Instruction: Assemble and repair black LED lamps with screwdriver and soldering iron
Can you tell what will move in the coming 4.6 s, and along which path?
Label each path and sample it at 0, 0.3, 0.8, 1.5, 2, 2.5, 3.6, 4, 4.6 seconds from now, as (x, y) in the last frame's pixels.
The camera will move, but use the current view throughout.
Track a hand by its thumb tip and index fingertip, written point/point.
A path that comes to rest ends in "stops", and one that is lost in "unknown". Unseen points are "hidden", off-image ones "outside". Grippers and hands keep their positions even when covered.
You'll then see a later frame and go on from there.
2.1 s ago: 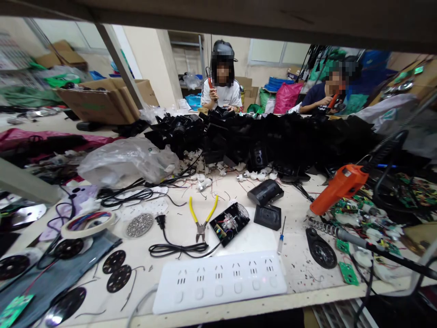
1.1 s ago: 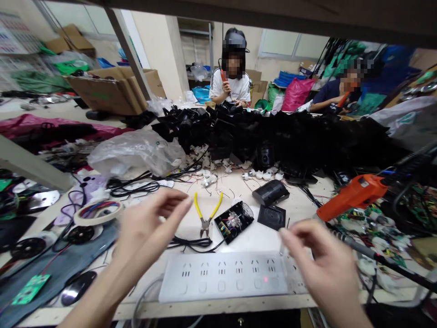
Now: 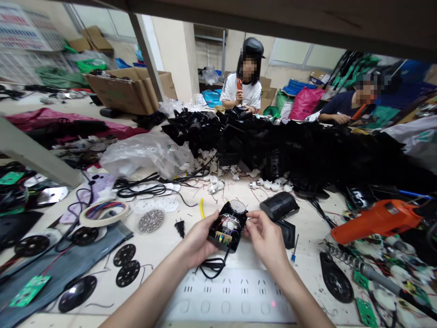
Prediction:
black lamp housing with lens: (228, 227) (222, 230) (219, 228) (220, 227) (222, 229) (224, 229) (225, 228) (227, 228) (219, 226)
LED module with wires: (229, 224) (223, 225) (220, 225) (222, 222) (222, 225) (225, 223) (226, 221) (227, 221) (219, 220)
black power cord with plug: (212, 266) (209, 269) (209, 268) (213, 264) (216, 266) (218, 266) (220, 267) (222, 264) (218, 264)
left hand: (221, 213)/(231, 219) (210, 214)/(226, 222) (208, 214)/(223, 220) (208, 212)/(225, 217) (210, 213)/(223, 217) (211, 214)/(222, 215) (211, 211)/(224, 213) (213, 208)/(227, 212) (214, 209)/(220, 214)
right hand: (249, 221)/(246, 217) (240, 220)/(236, 220) (229, 222)/(226, 221) (235, 216)/(228, 217) (230, 222)/(228, 222) (234, 221)/(230, 226) (235, 219)/(232, 225) (236, 220)/(233, 227) (239, 218)/(224, 221)

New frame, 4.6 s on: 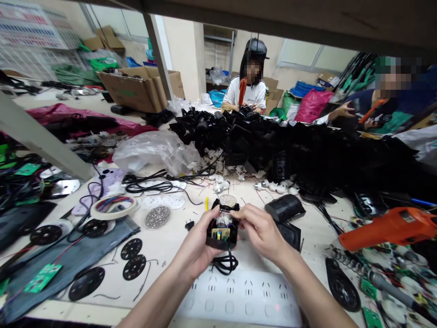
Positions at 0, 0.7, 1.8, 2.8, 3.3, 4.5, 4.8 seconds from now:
black lamp housing with lens: (223, 226) (211, 218) (215, 239) (228, 245) (230, 250) (213, 234) (215, 235)
LED module with wires: (224, 220) (211, 212) (215, 242) (229, 245) (232, 247) (210, 240) (213, 239)
black power cord with plug: (224, 263) (223, 250) (221, 276) (216, 288) (219, 289) (211, 277) (212, 277)
left hand: (221, 208)/(226, 213) (205, 205)/(212, 208) (210, 237)/(213, 211) (231, 236)/(230, 215) (232, 239)/(230, 216) (203, 233)/(217, 207) (208, 232)/(216, 201)
right hand: (246, 219)/(231, 221) (245, 230)/(235, 232) (248, 227)/(249, 228) (248, 189)/(232, 209) (234, 191)/(228, 211) (225, 266)/(218, 239) (228, 261)/(222, 236)

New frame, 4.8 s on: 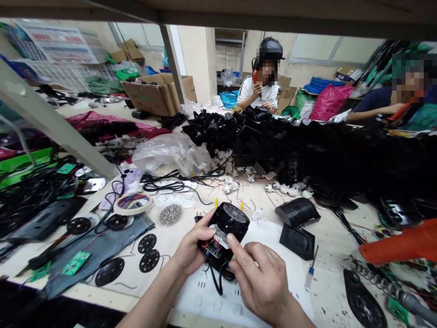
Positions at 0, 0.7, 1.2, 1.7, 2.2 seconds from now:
black lamp housing with lens: (223, 235) (217, 230) (215, 232) (194, 198) (191, 165)
LED module with wires: (221, 240) (217, 230) (213, 235) (194, 198) (191, 165)
black power cord with plug: (219, 277) (222, 270) (220, 271) (204, 244) (225, 216)
left hand: (216, 232)/(224, 201) (207, 217)/(213, 200) (207, 226)/(224, 209) (186, 191)/(203, 185) (168, 151)/(205, 150)
right hand: (235, 263)/(229, 237) (242, 259)/(233, 251) (236, 261)/(227, 248) (266, 252)/(259, 251) (219, 220)/(210, 219)

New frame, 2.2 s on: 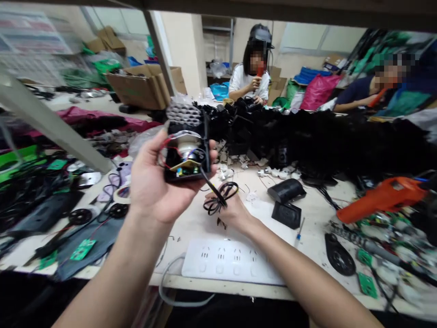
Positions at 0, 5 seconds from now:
black lamp housing with lens: (187, 146) (214, 206)
LED module with wires: (187, 146) (214, 205)
black power cord with plug: (221, 198) (222, 252)
left hand: (166, 131)/(199, 132) (204, 191)/(222, 191)

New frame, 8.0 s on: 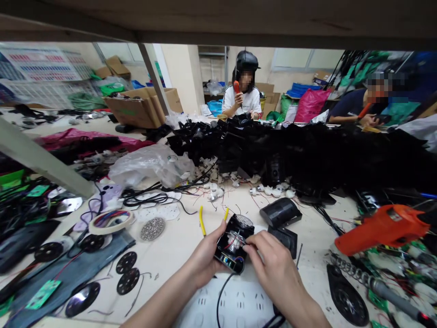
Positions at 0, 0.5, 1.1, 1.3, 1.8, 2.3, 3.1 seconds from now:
black lamp housing with lens: (234, 243) (242, 246) (239, 231) (241, 233) (241, 223) stops
LED module with wires: (235, 242) (242, 244) (288, 236) stops
black power cord with plug: (219, 305) (221, 310) (251, 324) stops
orange electric screwdriver: (381, 230) (381, 230) (381, 230) (381, 230) (381, 230) (381, 230) (376, 201)
left hand: (226, 221)/(240, 234) (237, 223)/(242, 232) (231, 212)/(234, 217) (235, 214)/(233, 215) (267, 227)/(272, 231) (374, 255)/(360, 202) (343, 217)/(337, 192)
right hand: (252, 244)/(246, 249) (255, 245)/(252, 257) (299, 248)/(293, 256) (298, 254)/(290, 256) (377, 278)/(399, 271) (339, 292)/(355, 282) (360, 316)/(361, 305)

